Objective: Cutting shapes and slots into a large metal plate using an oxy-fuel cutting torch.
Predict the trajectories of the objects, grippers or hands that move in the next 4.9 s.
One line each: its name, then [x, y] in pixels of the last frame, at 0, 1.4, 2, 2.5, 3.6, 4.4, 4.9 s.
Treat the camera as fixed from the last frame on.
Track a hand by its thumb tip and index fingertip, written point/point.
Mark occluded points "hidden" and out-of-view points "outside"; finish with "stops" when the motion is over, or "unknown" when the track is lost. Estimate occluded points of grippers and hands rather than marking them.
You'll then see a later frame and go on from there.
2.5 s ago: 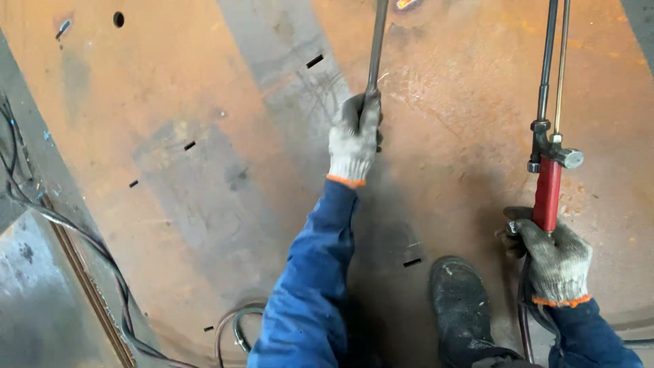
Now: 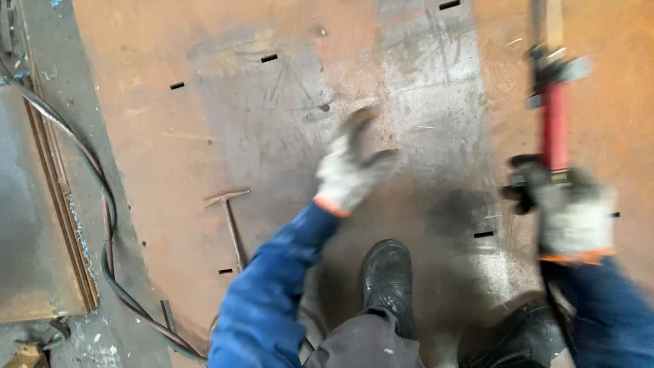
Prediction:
red-handled cutting torch: [553, 90] [494, 182] [491, 185] [491, 187] [491, 189] stops
left hand: [393, 159]/[363, 117] [516, 171]/[519, 151] [511, 174]/[515, 154] [511, 176]/[514, 156] [510, 176]/[516, 155] stops
right hand: [532, 173]/[526, 169] [477, 224]/[476, 226] [477, 227]/[473, 224] [475, 229]/[474, 229] [475, 230]/[474, 227] stops

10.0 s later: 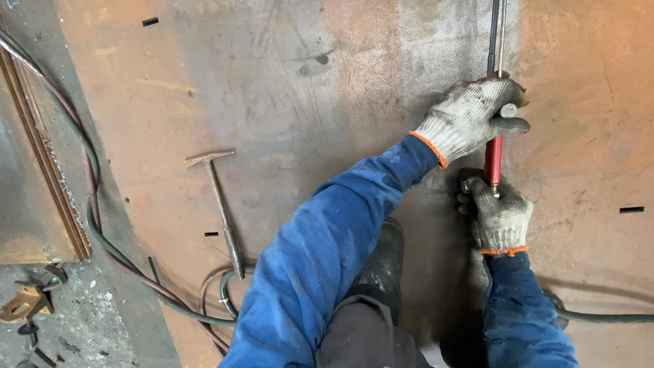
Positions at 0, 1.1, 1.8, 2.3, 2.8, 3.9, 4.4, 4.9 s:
left hand: [527, 128]/[523, 98] [528, 129]/[519, 100] [528, 131]/[515, 102] [526, 130]/[513, 100] [525, 133]/[511, 104] [523, 135]/[505, 107] stops

